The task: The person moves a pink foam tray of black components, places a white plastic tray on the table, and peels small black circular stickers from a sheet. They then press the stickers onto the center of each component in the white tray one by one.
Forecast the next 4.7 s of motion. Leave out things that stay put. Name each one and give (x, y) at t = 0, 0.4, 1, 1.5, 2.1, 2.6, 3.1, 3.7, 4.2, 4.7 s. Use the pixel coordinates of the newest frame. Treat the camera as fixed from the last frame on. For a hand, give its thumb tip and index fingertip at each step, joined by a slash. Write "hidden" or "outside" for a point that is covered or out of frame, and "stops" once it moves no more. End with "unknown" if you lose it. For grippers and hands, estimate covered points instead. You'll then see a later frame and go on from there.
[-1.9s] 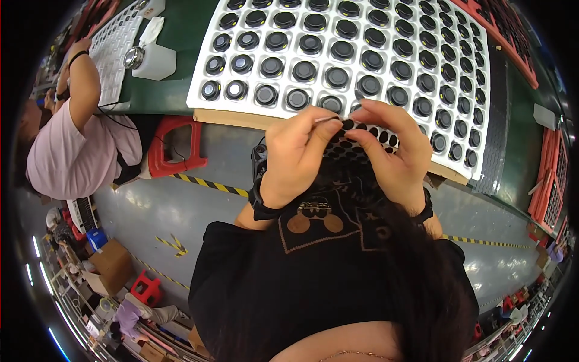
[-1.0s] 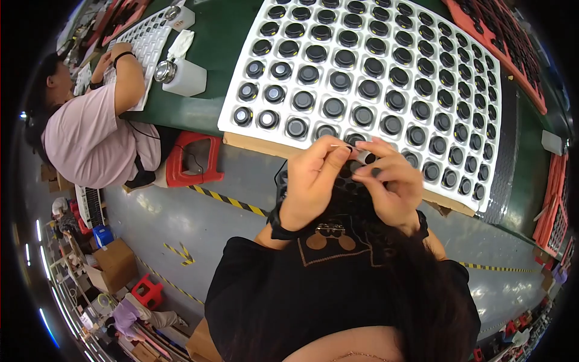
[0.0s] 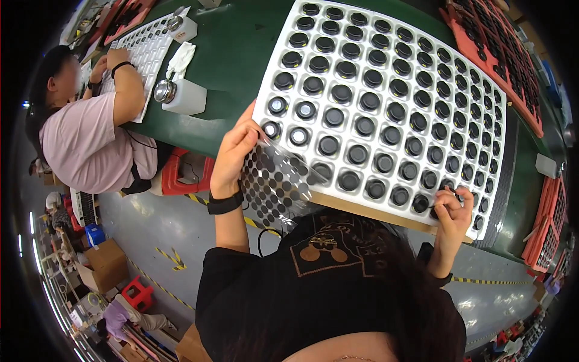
white plastic tray of black components: (404, 113) (402, 113) (396, 117) (396, 118) (397, 121) (403, 127) stops
clear sheet of black round stickers: (276, 184) (287, 199) (280, 178) (284, 176) (277, 183) (285, 188) stops
black round sticker: hidden hidden hidden hidden hidden (342, 132) (327, 118) (327, 119) (330, 113) (330, 113)
black round sticker: hidden hidden hidden hidden hidden (336, 92) hidden hidden (320, 146) (322, 146)
left hand: (256, 128)/(264, 142) (271, 148)/(280, 161) (245, 143)/(264, 152) (242, 146)/(262, 157) (243, 137)/(260, 148) (255, 133)/(272, 144) (253, 135)/(272, 143) (228, 149)/(252, 154) (230, 146)/(253, 154) (228, 142)/(250, 152)
right hand: (437, 202)/(457, 186) (452, 211)/(466, 192) (458, 214)/(477, 208) (451, 220)/(473, 217) (456, 189)/(474, 178) (349, 125)/(345, 92) (331, 115)/(332, 88) (332, 118)/(327, 91) (329, 146)/(331, 144) (330, 149)/(331, 140)

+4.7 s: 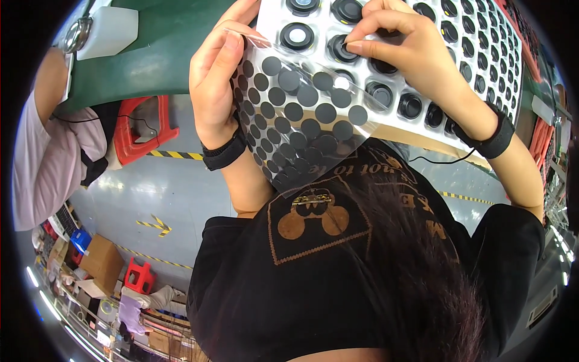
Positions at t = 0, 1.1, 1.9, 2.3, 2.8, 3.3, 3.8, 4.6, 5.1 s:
clear sheet of black round stickers: (297, 113) (357, 140) (377, 154) (373, 151) (369, 151) (318, 153) (307, 155) (291, 164) hidden
black round sticker: hidden hidden hidden hidden hidden (365, 93) (346, 80) hidden hidden
black round sticker: hidden hidden hidden hidden (427, 110) (397, 42) (366, 42) (295, 85) (285, 86)
left hand: (189, 57)/(231, 63) (330, 121)/(326, 98) (354, 122)/(353, 106) (356, 118)/(358, 106) (345, 117)/(347, 107) (290, 118)/(288, 112) (287, 117)/(285, 110) (278, 131)/(275, 124) unknown
right hand: (356, 52)/(357, 40) (399, 141)/(411, 119) (423, 134)/(438, 120) (418, 141)/(429, 123) (420, 134)/(436, 118) (383, 90)/(397, 47) (354, 87)/(369, 43) (311, 81)/(313, 74) (302, 83)/(301, 72)

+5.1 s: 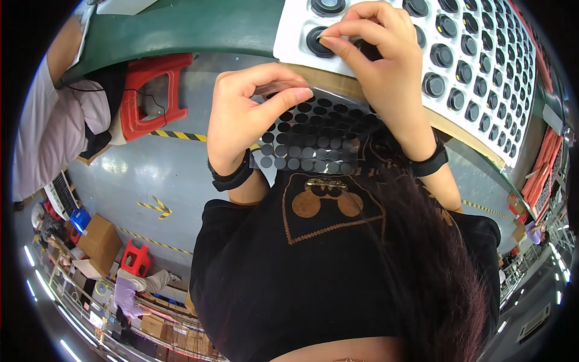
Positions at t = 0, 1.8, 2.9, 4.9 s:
clear sheet of black round stickers: hidden (391, 91) (370, 84) (367, 82)
black round sticker: hidden hidden (511, 35) outside
right hand: (336, 43)/(337, 31) (405, 83)/(417, 39) unknown

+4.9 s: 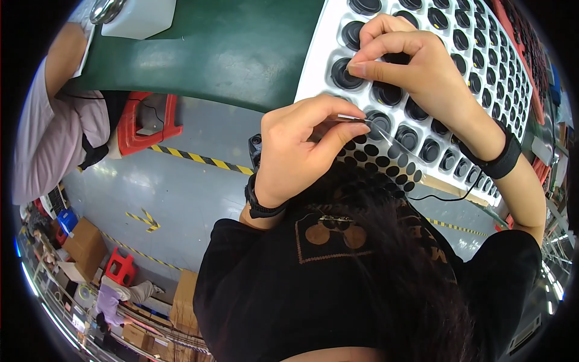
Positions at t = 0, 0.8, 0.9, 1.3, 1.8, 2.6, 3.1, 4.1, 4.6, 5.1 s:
white plastic tray of black components: (434, 63) (434, 63) (434, 63) (434, 63) (457, 66) (452, 68) (456, 63) (436, 62) (433, 56) (421, 47)
clear sheet of black round stickers: (371, 163) (345, 196) (323, 191) (248, 196) (247, 182) (252, 155) (169, 155) (233, 176) (194, 154) (186, 119)
brown cardboard sheet: (434, 184) (434, 184) (434, 184) (434, 184) (434, 184) (434, 184) (434, 184) (452, 199) (452, 197) (438, 178)
left hand: (361, 124)/(357, 113) (304, 153)/(306, 146) (275, 151)/(277, 146) (260, 123)/(273, 129) (282, 96)/(297, 105) (288, 69)/(300, 74) (239, 27)/(287, 19) (242, 84)/(256, 94) (257, 47)/(272, 69) outside/(258, 26)
right hand: (360, 74)/(360, 69) (454, 86)/(438, 33) (460, 149)/(471, 92) (405, 143)/(419, 116) (423, 132)/(425, 122) (436, 174)/(443, 163) (475, 199)/(462, 174) (498, 190)/(493, 181) (511, 181)/(504, 171) (511, 141)/(499, 134)

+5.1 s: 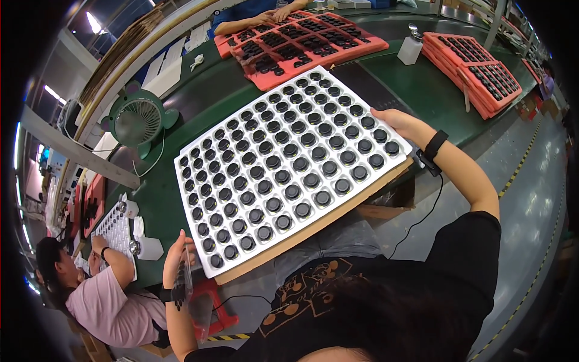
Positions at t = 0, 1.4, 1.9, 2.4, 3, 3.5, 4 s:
white plastic tray of black components: (276, 163) (275, 174) (270, 170) (256, 189) (267, 175) (270, 179) (276, 144)
clear sheet of black round stickers: (188, 290) (187, 282) (180, 272) (176, 285) (197, 268) (200, 256) (197, 267)
brown cardboard sheet: (321, 224) (324, 244) (298, 216) (289, 231) (298, 229) (304, 220) (305, 192)
left hand: (178, 233)/(192, 240) (202, 233)/(206, 226) (189, 215)/(196, 214) (187, 221)/(193, 221) (194, 227)/(194, 222) (188, 216)/(191, 219) (178, 204)/(181, 206)
right hand: (368, 110)/(361, 122) (362, 123)/(355, 124) (369, 97)/(366, 99) (353, 107)/(348, 109) (344, 123)/(339, 126) (345, 121)/(339, 123) (354, 101)/(346, 99)

